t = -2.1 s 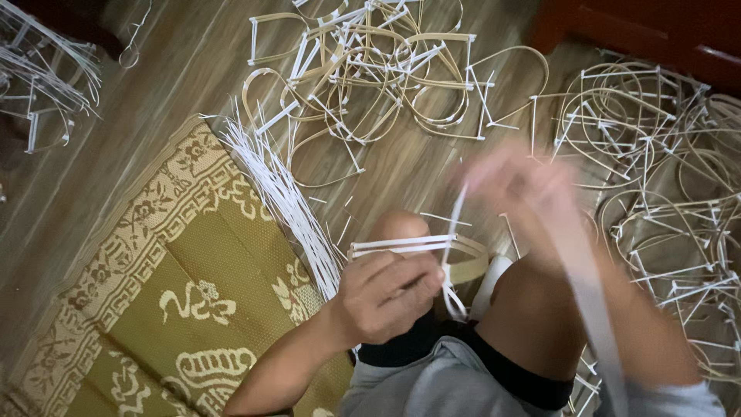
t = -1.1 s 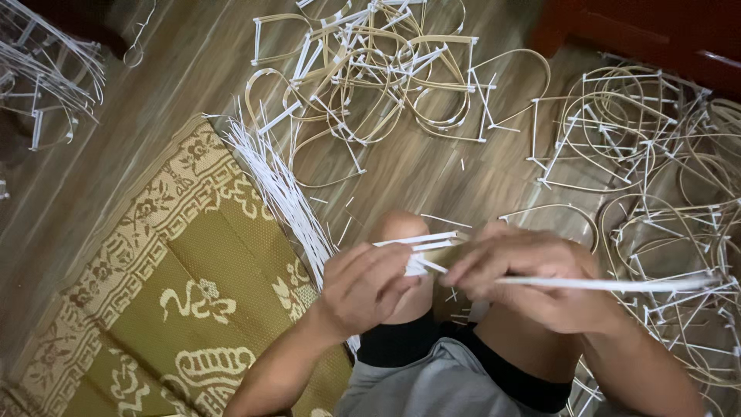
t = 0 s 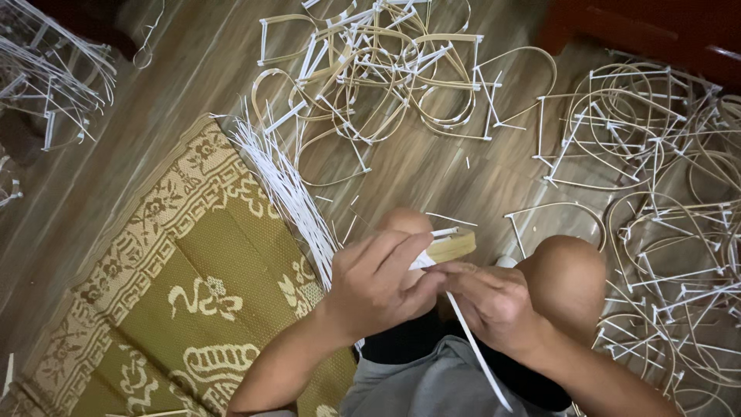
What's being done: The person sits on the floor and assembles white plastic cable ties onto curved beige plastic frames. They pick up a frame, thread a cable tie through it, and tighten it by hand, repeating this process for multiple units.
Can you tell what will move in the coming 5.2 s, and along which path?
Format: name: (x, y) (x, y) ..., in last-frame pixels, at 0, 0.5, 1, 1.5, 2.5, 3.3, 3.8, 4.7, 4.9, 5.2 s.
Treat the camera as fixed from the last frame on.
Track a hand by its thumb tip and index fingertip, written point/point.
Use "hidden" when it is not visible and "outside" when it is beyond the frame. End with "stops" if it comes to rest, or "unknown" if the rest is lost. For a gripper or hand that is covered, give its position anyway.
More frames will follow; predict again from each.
curved beige frame with white crossbars: (431, 248) (428, 247) (428, 252) (415, 257) (425, 245) (391, 228) (393, 229) (382, 235) (376, 234) (369, 237)
long white plastic tie: (465, 328) (456, 269) (439, 267) (404, 186) (398, 317) (232, 316) (385, 300) (403, 322) (411, 322) (423, 323)
left hand: (436, 271)/(422, 240) (432, 263)/(424, 234) (438, 265)/(425, 236) (436, 268)/(423, 236) (417, 273)/(419, 263) (319, 308)/(307, 290) (388, 264)/(383, 248) (379, 270)/(375, 255) (374, 269)/(369, 258) (375, 266)/(366, 258)
right hand: (449, 286)/(442, 281) (504, 313)/(470, 278) (440, 235)/(417, 210) (434, 267)/(427, 250) (451, 259)/(452, 217) (418, 229)/(412, 210) (419, 232)/(413, 212) (403, 244)/(396, 227) (399, 243)/(393, 229) (391, 247)/(386, 238)

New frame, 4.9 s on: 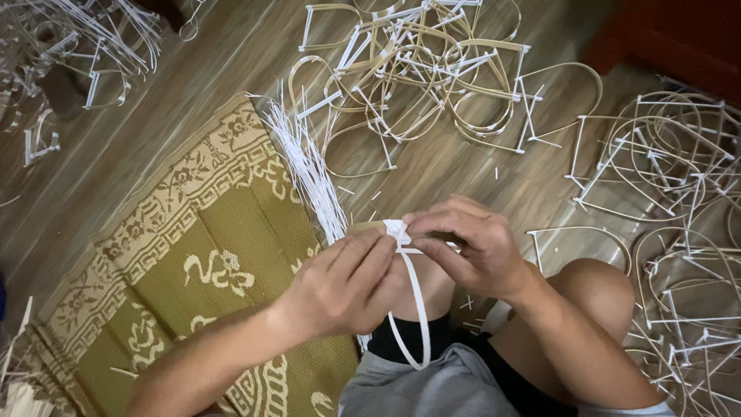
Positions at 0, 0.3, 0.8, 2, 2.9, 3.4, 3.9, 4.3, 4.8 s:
long white plastic tie: (423, 324) (435, 327) (459, 339) (473, 343) (474, 343) (449, 332) (458, 330) (459, 336) (461, 339)
left hand: (392, 266)/(388, 254) (393, 263)/(385, 254) (395, 274)/(384, 266) (405, 284)/(389, 272) (400, 289)/(394, 270) (403, 275)/(396, 257) (404, 281)/(405, 262) (396, 283)/(401, 264) (407, 284)/(399, 268)
right hand: (418, 243)/(415, 229) (410, 246)/(407, 236) (419, 245)/(418, 233) (425, 252)/(425, 250) (425, 251)/(425, 248) (434, 247)/(433, 246) (432, 251)/(431, 250) (426, 259)/(428, 256) (425, 261)/(424, 259)

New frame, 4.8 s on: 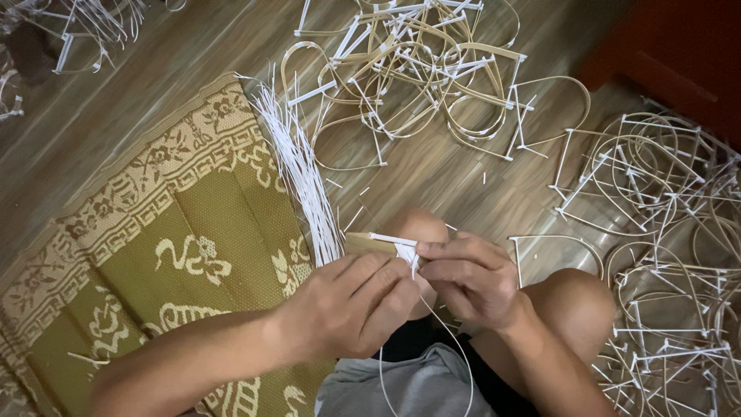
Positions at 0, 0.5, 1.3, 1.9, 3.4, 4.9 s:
curved beige frame with white crossbars: (399, 247) (395, 248) (396, 249) (394, 251) (398, 261) (415, 256)
long white plastic tie: (463, 353) (460, 358) (462, 362) (447, 367) (393, 303) (436, 218)
left hand: (411, 294)/(404, 278) (409, 299)/(406, 282) (415, 301)/(404, 289) (404, 308)/(401, 293) (374, 217)/(377, 207) (401, 251)/(406, 250)
right hand: (425, 269)/(427, 267) (419, 279)/(420, 277) (420, 277)/(420, 277) (420, 280)/(420, 283) (421, 283)/(415, 285) (441, 274)/(427, 270)

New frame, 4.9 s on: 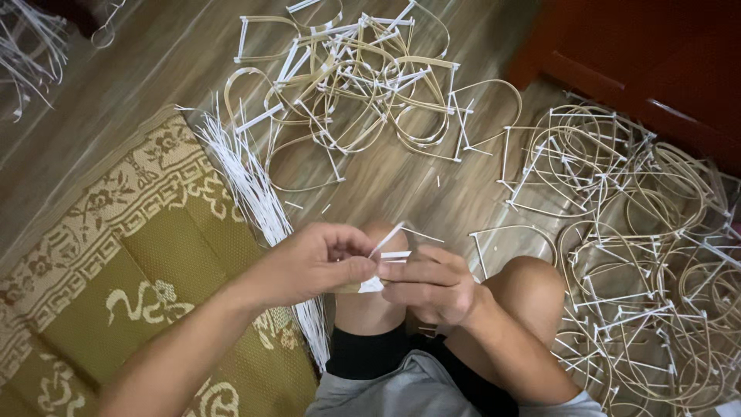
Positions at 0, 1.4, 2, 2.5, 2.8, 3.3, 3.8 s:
curved beige frame with white crossbars: (376, 273) (379, 264) (391, 253) (410, 250) (413, 255) (396, 258) (389, 268)
long white plastic tie: (391, 234) (274, 357) (264, 366) (274, 375) (274, 382) (378, 319) (375, 325)
left hand: (362, 270)/(367, 268) (366, 289)/(360, 283) (376, 279)/(387, 274) (392, 292)/(401, 268) (388, 304)/(403, 276) (371, 280)/(371, 255) (370, 275)/(369, 288)
right hand: (403, 288)/(389, 286) (405, 268)/(394, 270) (412, 257)/(410, 239) (439, 297)/(430, 277) (389, 294)/(383, 296) (378, 284)/(370, 299) (373, 295)/(360, 298)

